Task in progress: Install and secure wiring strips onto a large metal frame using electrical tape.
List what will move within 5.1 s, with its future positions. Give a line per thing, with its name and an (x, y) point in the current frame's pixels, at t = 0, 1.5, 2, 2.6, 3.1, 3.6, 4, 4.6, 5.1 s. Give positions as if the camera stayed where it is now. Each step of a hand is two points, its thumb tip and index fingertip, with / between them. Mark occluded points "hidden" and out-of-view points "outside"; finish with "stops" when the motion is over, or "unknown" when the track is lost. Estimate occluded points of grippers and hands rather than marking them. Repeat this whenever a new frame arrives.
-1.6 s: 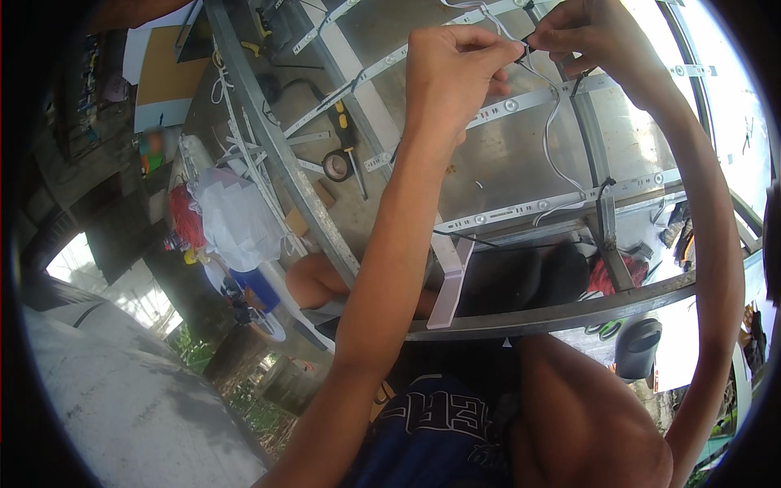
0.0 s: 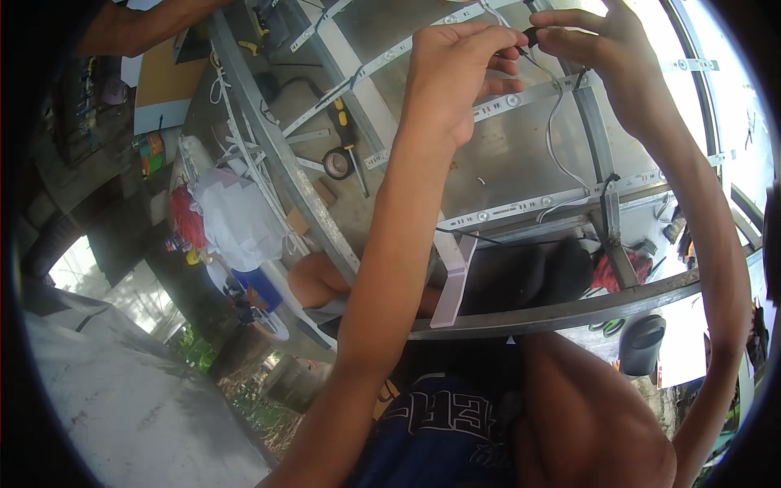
strip of black electrical tape: (531, 37) (537, 24) (535, 22) (533, 23) (531, 24) (516, 48) (492, 68) (510, 50) (505, 46)
white electrical wire: (538, 66) (550, 77) (542, 67) (541, 68) (540, 71) (534, 75) (514, 95) (534, 73) (534, 69)
left hand: (516, 35)/(524, 45) (526, 36)/(522, 32) (520, 31)/(521, 27) (521, 31)/(523, 25) (523, 40)/(524, 44) (506, 59)/(521, 36) (482, 87)/(498, 50) (488, 49)/(511, 22) (483, 43)/(509, 17)
right hand: (551, 32)/outside (536, 53)/outside (546, 37)/outside (550, 39)/outside (537, 45)/(531, 32) (527, 44)/(517, 31) (498, 64)/(497, 49) (528, 37)/(517, 30) (523, 39)/(518, 49)

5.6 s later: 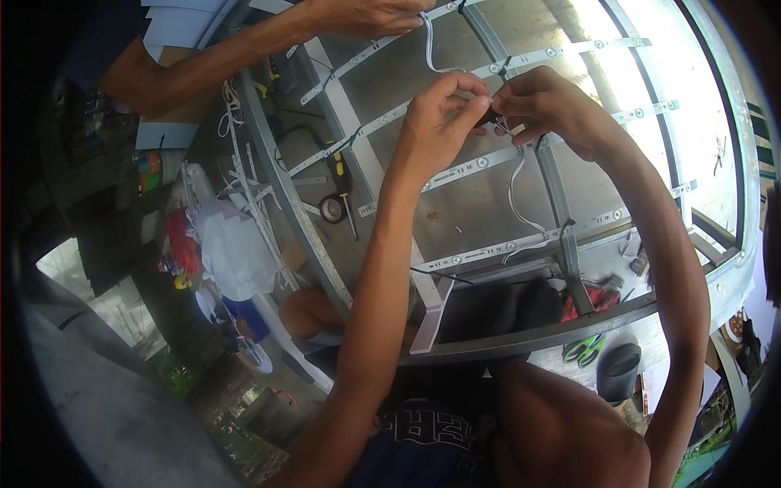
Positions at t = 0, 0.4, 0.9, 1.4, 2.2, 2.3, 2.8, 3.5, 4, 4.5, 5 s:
strip of black electrical tape: (488, 115) (495, 108) (496, 103) (495, 99) (498, 107) (498, 107) (512, 96) (505, 101) (503, 102) (506, 100) (508, 97)
left hand: (481, 104)/(487, 87) (491, 111)/(486, 97) (471, 97)/(484, 90) (478, 102)/(495, 101) (483, 106)/(495, 109) (484, 105)/(497, 109) (513, 103)/(495, 109) (497, 105)/(496, 103) (490, 104)/(490, 104) (499, 105)/(496, 102) (492, 99)/(498, 105)
right hand: (500, 99)/(499, 101) (504, 97)/(503, 93) (499, 103)/(511, 105) (511, 95)/(513, 90) (513, 107)/(508, 111) (511, 106)/(505, 112) (517, 99)/(521, 110) (519, 99)/(521, 108) (517, 100)/(525, 109) stops

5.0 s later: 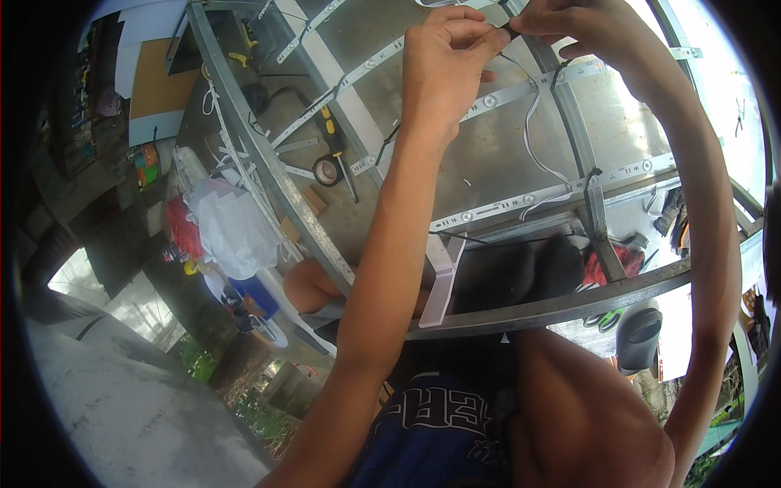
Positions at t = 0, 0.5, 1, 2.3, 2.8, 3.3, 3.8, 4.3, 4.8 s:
strip of black electrical tape: (510, 30) (506, 34) (496, 29) (488, 41) (495, 38) (501, 30) (506, 31) (503, 30) hidden
white electrical wire: (519, 65) (514, 64) (527, 81) (518, 69) stops
left hand: (491, 34)/(500, 42) (479, 28)/(485, 35) (506, 42)/(496, 43) (491, 52)/(477, 53) (492, 49)/(477, 44) (481, 41)/(488, 36) (493, 33)/(492, 33) (491, 32)/(496, 37) (501, 37)/(497, 36)
right hand: (528, 30)/(537, 43) (520, 20)/(529, 35) (506, 24)/(520, 45) (503, 40)/(510, 27) (510, 36)/(518, 18) (510, 32)/(516, 9) (513, 24)/(520, 13) (513, 29)/(515, 12) (501, 25)/(505, 36)

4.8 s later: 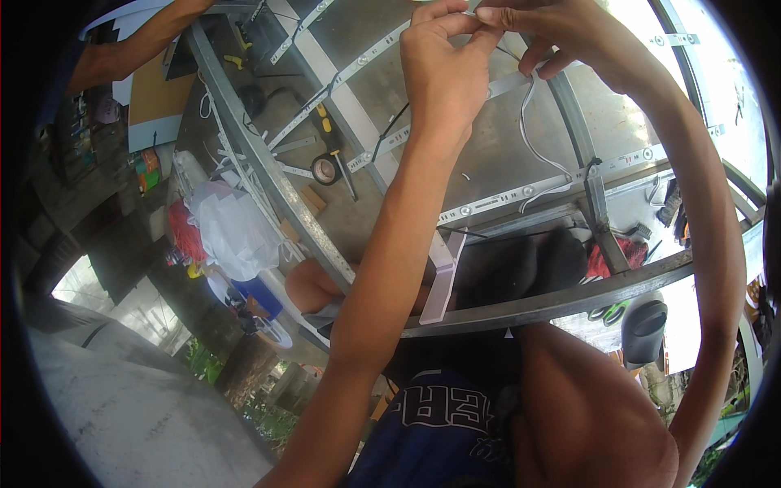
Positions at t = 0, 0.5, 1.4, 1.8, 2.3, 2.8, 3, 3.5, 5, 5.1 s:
strip of black electrical tape: hidden hidden (501, 26) (503, 21) (494, 25) (500, 24) (495, 26) (482, 31) (496, 12) (496, 12)
left hand: (494, 28)/(490, 27) (494, 29)/(492, 32) (481, 29)/(481, 32) (483, 24)/(488, 25) (469, 33)/(482, 27) (470, 37)/(484, 31) (470, 42)/(487, 33) (457, 49)/(480, 32) (472, 42)/(476, 17) (472, 41)/(476, 17)
right hand: (493, 16)/(498, 27) (511, 14)/(511, 8) (524, 18)/outside (519, 8)/outside (518, 3)/outside (511, 28)/(499, 33) (507, 25)/(497, 30) (493, 33)/(497, 38) outside outside

